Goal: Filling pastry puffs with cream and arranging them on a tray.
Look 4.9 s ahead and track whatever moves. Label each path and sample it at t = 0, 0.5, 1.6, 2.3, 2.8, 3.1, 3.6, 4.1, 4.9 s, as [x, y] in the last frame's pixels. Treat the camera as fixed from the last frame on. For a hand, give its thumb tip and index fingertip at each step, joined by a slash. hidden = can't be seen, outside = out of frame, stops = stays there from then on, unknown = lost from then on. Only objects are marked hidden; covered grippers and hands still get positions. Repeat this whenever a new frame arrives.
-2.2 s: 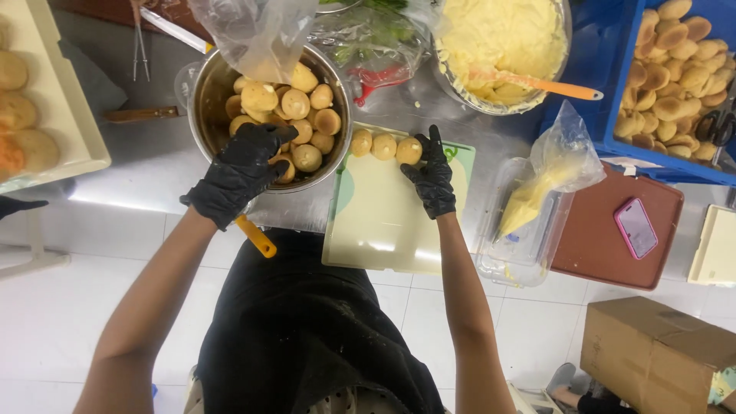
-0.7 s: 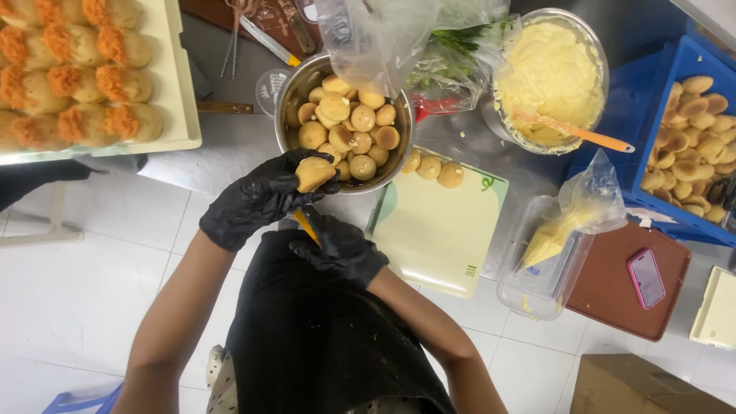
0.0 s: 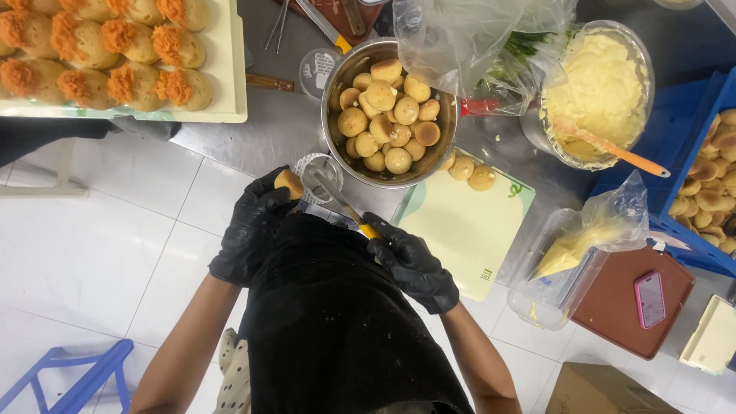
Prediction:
yellow-handled metal spatula: [357, 220] [352, 228] hidden [355, 201] [370, 210] [378, 215] [372, 210] stops
round golden pastry puff: [289, 184] [315, 184] [512, 199] [537, 209] [558, 217] stops
left hand: [283, 191]/[288, 171] [311, 193]/[317, 175] [499, 208]/[527, 189] [490, 201]/[504, 188] [421, 241]/[444, 215] [370, 173]/[387, 154] [403, 158]/[416, 134] [453, 166]/[478, 136] [458, 159]/[476, 141]
right hand: [370, 247]/[365, 220] [359, 255]/[362, 221] [433, 285]/[445, 253] [445, 273]/[451, 246] [447, 241]/[455, 224] [403, 231]/[396, 210] [359, 224]/[377, 206] stops

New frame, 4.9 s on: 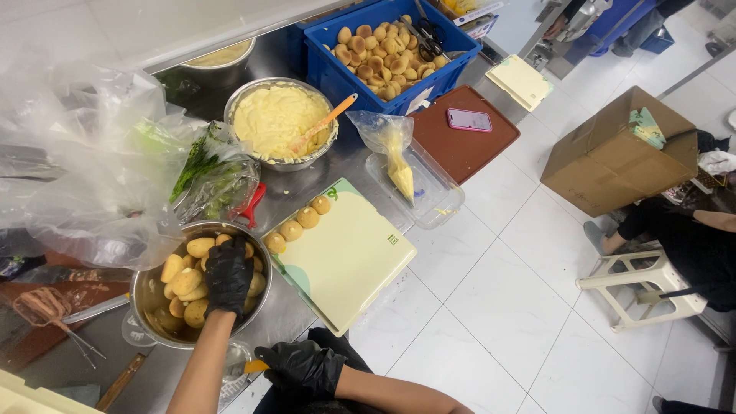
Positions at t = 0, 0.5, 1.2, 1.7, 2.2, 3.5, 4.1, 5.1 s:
round golden pastry puff: hidden [232, 278] [223, 292] stops
left hand: [252, 261]/[242, 243] [244, 286]/[227, 268] [236, 299]/[218, 280] stops
right hand: [269, 378]/[258, 349] [267, 382]/[258, 353] [265, 385]/[255, 356] [263, 387]/[253, 357] [261, 387]/[253, 357] [261, 387]/[253, 360] [261, 382]/[249, 361] [260, 378]/[246, 362]

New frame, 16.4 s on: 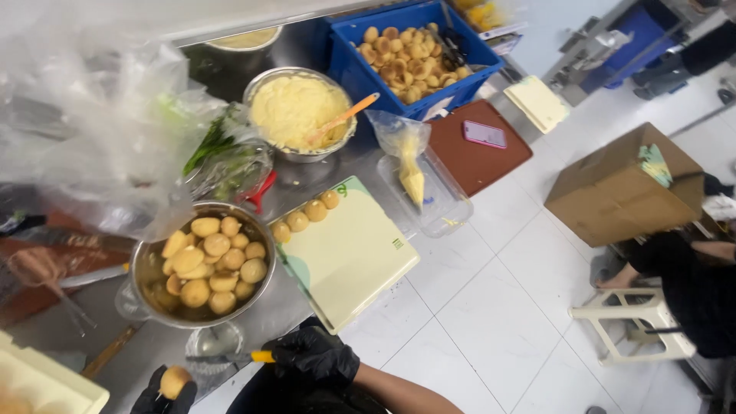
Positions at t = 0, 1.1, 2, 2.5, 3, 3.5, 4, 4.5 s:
yellow-handled metal spatula: [251, 356] [229, 365] hidden hidden [220, 361] [220, 361] [225, 365] [234, 363]
round golden pastry puff: [175, 382] [190, 359] [314, 223] [335, 208] [330, 197] stops
left hand: [194, 392]/[172, 374] [195, 366]/[197, 354] [320, 240]/[309, 204] [337, 217]/[336, 190] [276, 218]/[266, 204] [205, 255]/[194, 238] [229, 237]/[230, 226] [216, 296]/[211, 269]
right hand: [277, 360]/[268, 352] [275, 381]/[261, 357] [237, 383]/[239, 366] [328, 334]/[320, 302] [303, 325]/[291, 306] [247, 357]/[238, 336] [248, 378]/[230, 360] [238, 374]/[241, 360]

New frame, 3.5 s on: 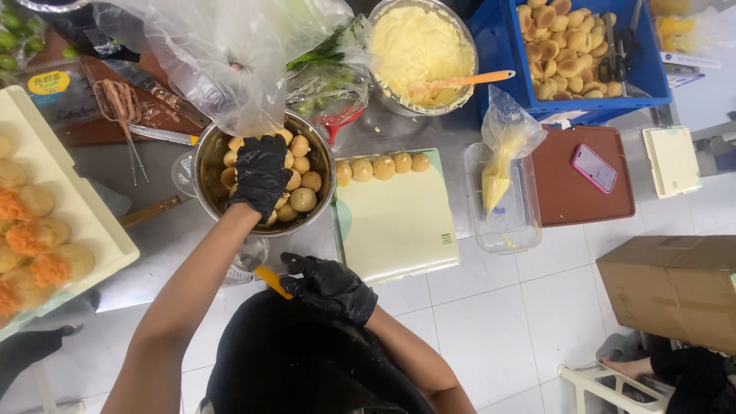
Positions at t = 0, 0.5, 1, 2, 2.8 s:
yellow-handled metal spatula: [260, 270] [260, 273] [269, 277] [290, 286] [289, 286]
round golden pastry puff: hidden hidden [286, 195] [211, 274] [230, 254]
left hand: [286, 163]/[284, 142] [315, 157]/[320, 147] [282, 211]/[288, 182] [215, 290]/[208, 269] [229, 264]/[228, 249]
right hand: [286, 285]/[285, 259] [274, 294]/[266, 270] [268, 286]/[275, 276] [313, 314]/[301, 288] [308, 308]/[299, 280]

